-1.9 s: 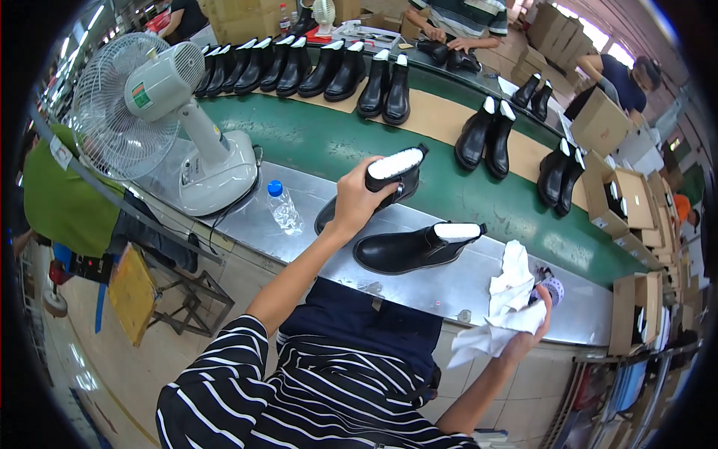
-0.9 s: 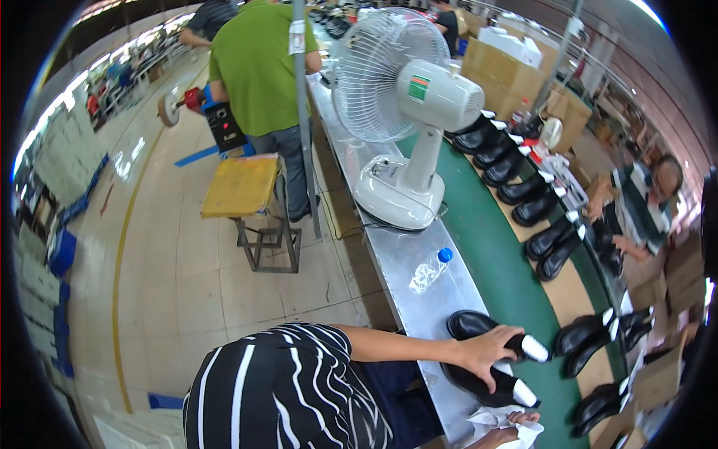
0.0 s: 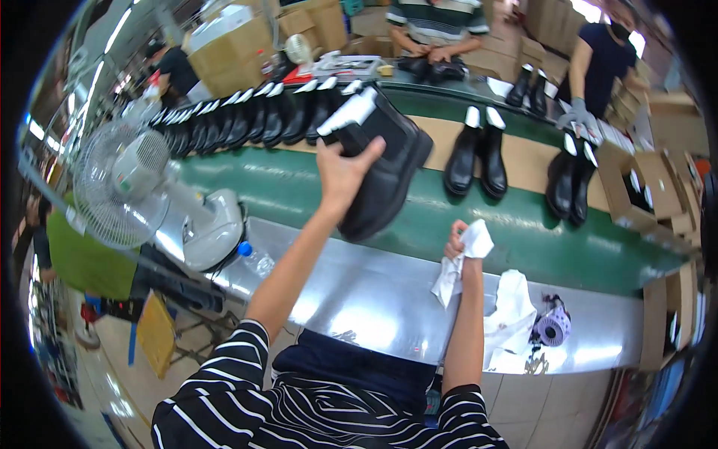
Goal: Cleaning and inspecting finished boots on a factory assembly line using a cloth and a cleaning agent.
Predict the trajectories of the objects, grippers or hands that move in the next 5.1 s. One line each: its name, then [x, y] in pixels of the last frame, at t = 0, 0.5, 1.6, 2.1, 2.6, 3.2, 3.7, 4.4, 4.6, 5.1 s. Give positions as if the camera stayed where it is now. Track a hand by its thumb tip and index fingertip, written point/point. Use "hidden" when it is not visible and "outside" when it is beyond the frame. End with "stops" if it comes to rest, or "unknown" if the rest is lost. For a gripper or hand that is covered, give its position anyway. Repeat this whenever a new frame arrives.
black ankle boot: [346, 137] [411, 125] [409, 137] [409, 137] [409, 137] [409, 137] [409, 137] [407, 147] [405, 143] [382, 135]
black ankle boot: [384, 168] [430, 134] [433, 143] [433, 143] [433, 143] [433, 143] [433, 143] [436, 149] [434, 147] [411, 138]
black ankle boot: [344, 125] [344, 125] [344, 125] [344, 125] [344, 125] [324, 128] [366, 281] stops
black ankle boot: [368, 127] [368, 127] [368, 127] [368, 127] [368, 127] [359, 134] [379, 318] [373, 322] stops
left hand: [381, 147]/[364, 145] [432, 115]/[405, 116] [435, 128]/[411, 120] [436, 125]/[415, 112] [382, 109]/[360, 105] [359, 114]/[336, 105] [383, 325]/[384, 290] [437, 133]/[417, 124] [438, 128]/[417, 123] [410, 121]/[392, 113]

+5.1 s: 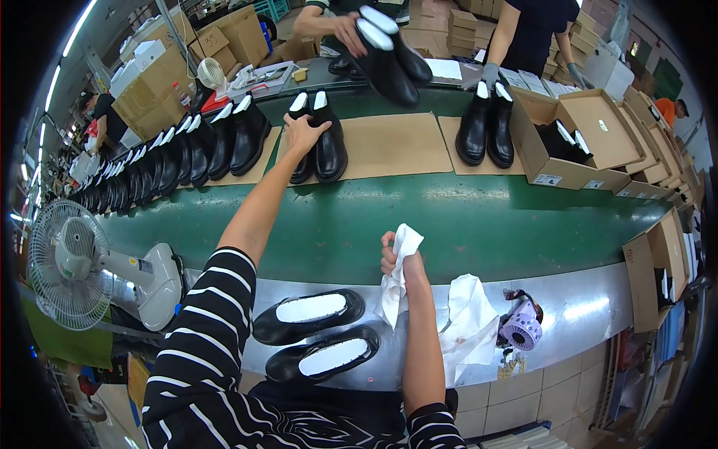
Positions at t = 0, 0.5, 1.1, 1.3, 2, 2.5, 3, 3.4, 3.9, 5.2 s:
black ankle boot: [306, 317] [306, 317] [306, 317] [300, 315] [294, 318] [293, 321] [290, 326] [282, 338] stops
black ankle boot: [321, 357] [321, 357] [331, 350] [329, 347] [337, 344] [333, 344] [331, 341] [324, 358] [277, 386] [266, 419]
white wiping cloth: [399, 267] [403, 264] [450, 332] [419, 371] [387, 371] [390, 363] [385, 363] [367, 399] [299, 446] outside
left hand: [326, 124]/[306, 120] [228, 254]/[241, 241] [335, 373]/[323, 329] [335, 364]/[324, 333] [333, 361]/[321, 330] [334, 357]/[318, 326] [339, 361]/[318, 330] [319, 377]/[298, 355] [256, 418]/[244, 379] [235, 448]/[232, 437]
right hand: [396, 233]/[386, 244] [405, 226]/[393, 238] [469, 306]/[447, 312] [429, 354]/[422, 355] [416, 350]/[404, 351] [412, 346]/[404, 347] [408, 342]/[400, 343] [371, 377]/[380, 353] [289, 434]/[301, 414] outside/[322, 441]

